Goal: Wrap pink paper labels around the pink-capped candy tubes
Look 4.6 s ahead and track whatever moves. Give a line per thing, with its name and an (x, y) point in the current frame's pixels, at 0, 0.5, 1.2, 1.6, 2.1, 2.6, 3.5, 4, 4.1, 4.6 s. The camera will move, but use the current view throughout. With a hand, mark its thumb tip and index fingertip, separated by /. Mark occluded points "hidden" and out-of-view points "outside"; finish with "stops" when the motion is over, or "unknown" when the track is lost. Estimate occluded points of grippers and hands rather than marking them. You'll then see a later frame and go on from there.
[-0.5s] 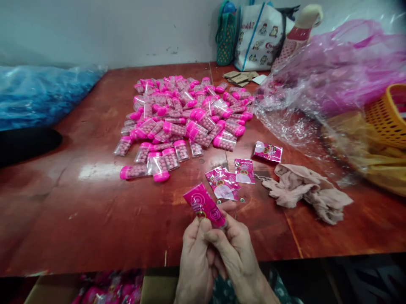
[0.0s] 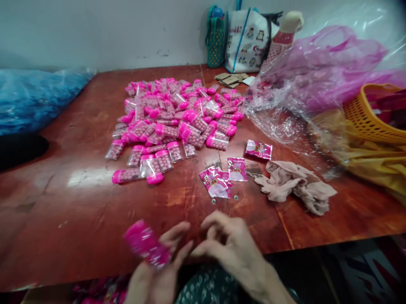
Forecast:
pink-capped candy tube: (174, 152) (174, 152) (174, 152) (174, 152) (174, 152) (173, 151) (188, 204) (199, 206) (200, 206) (202, 203)
pink printed label sleeve: (211, 177) (211, 177) (212, 174) (207, 195) (195, 205) (163, 205) (156, 200) (171, 195) (171, 196) (175, 188)
left hand: (158, 245)/(176, 236) (149, 250)/(155, 235) (195, 205)/(196, 197) (206, 193)/(203, 191) (195, 198)/(190, 197) (152, 199)/(152, 201) (142, 195)/(149, 194) (171, 192)/(168, 192) (175, 192)/(174, 191) (185, 189)/(198, 187)
right hand: (201, 233)/(206, 225) (245, 181)/(247, 181) (222, 178)/(218, 179) (211, 199)/(212, 193) (202, 200)/(201, 214) (176, 160)/(171, 160) (191, 218)/(185, 197) (203, 219)/(200, 195) (203, 217)/(201, 196) (204, 212)/(203, 192)

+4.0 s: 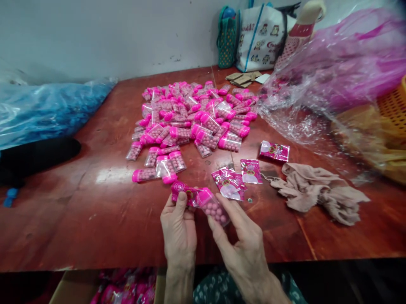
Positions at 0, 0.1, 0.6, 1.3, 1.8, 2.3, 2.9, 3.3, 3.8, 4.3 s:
pink-capped candy tube: (213, 207) (214, 207) (216, 204) (215, 213) (220, 212) (221, 206) (220, 209) (219, 210) (230, 215) (225, 208)
pink printed label sleeve: (186, 195) (186, 195) (190, 188) (196, 189) (206, 185) (206, 185) (206, 187) (203, 191) (222, 190) (224, 185)
left hand: (186, 192)/(183, 192) (189, 192)/(189, 191) (199, 190)/(211, 188) (209, 194)/(214, 192) (213, 199)/(222, 197) (213, 200)/(213, 200) (212, 198)/(219, 196) (214, 205)/(218, 197) (230, 213)/(229, 203) (227, 208)/(229, 208)
right hand: (217, 220)/(214, 196) (217, 218)/(215, 197) (218, 213)/(216, 193) (212, 226)/(207, 213) (215, 221)/(211, 207) (219, 217)/(215, 219) (218, 217)/(213, 215) (218, 215)/(210, 220) (231, 195)/(225, 204) (228, 200)/(223, 210)

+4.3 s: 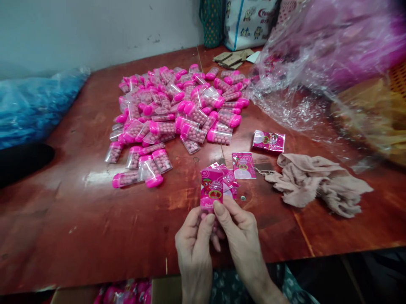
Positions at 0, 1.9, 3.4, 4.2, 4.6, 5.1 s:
pink-capped candy tube: (211, 216) (203, 210) (202, 209) (206, 211) (205, 211) (201, 214)
pink printed label sleeve: (212, 187) (200, 183) (201, 180) (207, 183) (206, 184) (204, 187)
left hand: (215, 215)/(218, 213) (212, 211)/(209, 209) (207, 205)/(210, 209) (212, 206)/(211, 210) (210, 205)/(205, 195) (207, 208)/(203, 213)

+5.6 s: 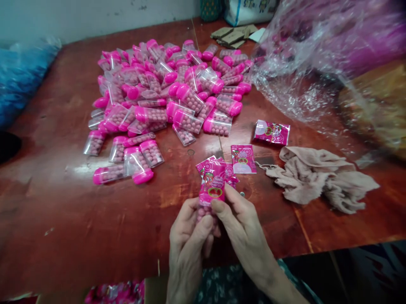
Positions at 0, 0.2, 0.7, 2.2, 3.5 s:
pink-capped candy tube: (207, 213) (208, 216) (220, 234) (223, 268) (224, 245)
pink printed label sleeve: (213, 183) (210, 185) (233, 191) (235, 220) (208, 215)
left hand: (210, 211)/(208, 208) (213, 215)/(209, 213) (232, 233)/(222, 223) (212, 268)/(217, 253) (189, 250)/(189, 222)
right hand: (212, 198)/(212, 204) (210, 203)/(207, 214) (231, 206)/(228, 217) (250, 242)/(225, 245) (208, 268)/(203, 257)

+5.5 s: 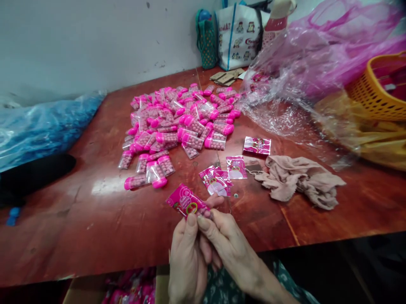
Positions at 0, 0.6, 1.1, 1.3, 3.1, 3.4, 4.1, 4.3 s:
pink-capped candy tube: (200, 213) (191, 211) (185, 214) (180, 213) hidden hidden hidden hidden
pink printed label sleeve: (187, 202) (187, 209) (185, 213) (179, 212) hidden hidden hidden hidden
right hand: (203, 218)/(204, 245) (198, 217)/(199, 239) (195, 221)/(194, 232) (199, 220)/(193, 229) (294, 175)/(286, 180) (314, 179)/(298, 173) (209, 178)/(209, 184) (214, 177)/(212, 186)

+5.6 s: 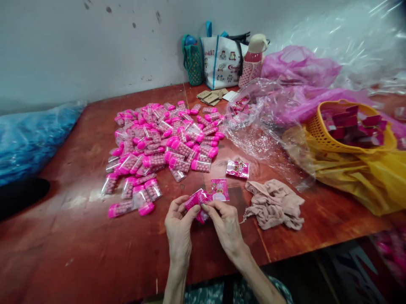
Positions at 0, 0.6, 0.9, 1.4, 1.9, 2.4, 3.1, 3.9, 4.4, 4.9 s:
pink printed label sleeve: (199, 205) (173, 215) (150, 213) (150, 211) (164, 205) (166, 199) (169, 195) (174, 195) stops
pink-capped candy tube: (177, 162) (177, 162) (182, 167) (182, 208) (193, 212) (194, 209) (192, 211) (191, 215) (192, 213) (192, 211)
left hand: (197, 205)/(189, 199) (170, 206)/(170, 205) (143, 205)/(145, 204) (144, 204)/(143, 204) (165, 200)/(158, 194) (170, 200)/(175, 195) (178, 203)/(185, 200) (176, 205)/(186, 200) (177, 202)/(188, 199) (181, 205)/(186, 201)
right hand: (206, 205)/(202, 213) (184, 198)/(185, 208) (178, 171)/(177, 168) (173, 216)/(182, 212) (186, 220)/(186, 218) (191, 215)/(190, 201) (189, 217)/(186, 214) (184, 221)/(183, 222) (184, 218)/(184, 221) (186, 215)/(186, 221)

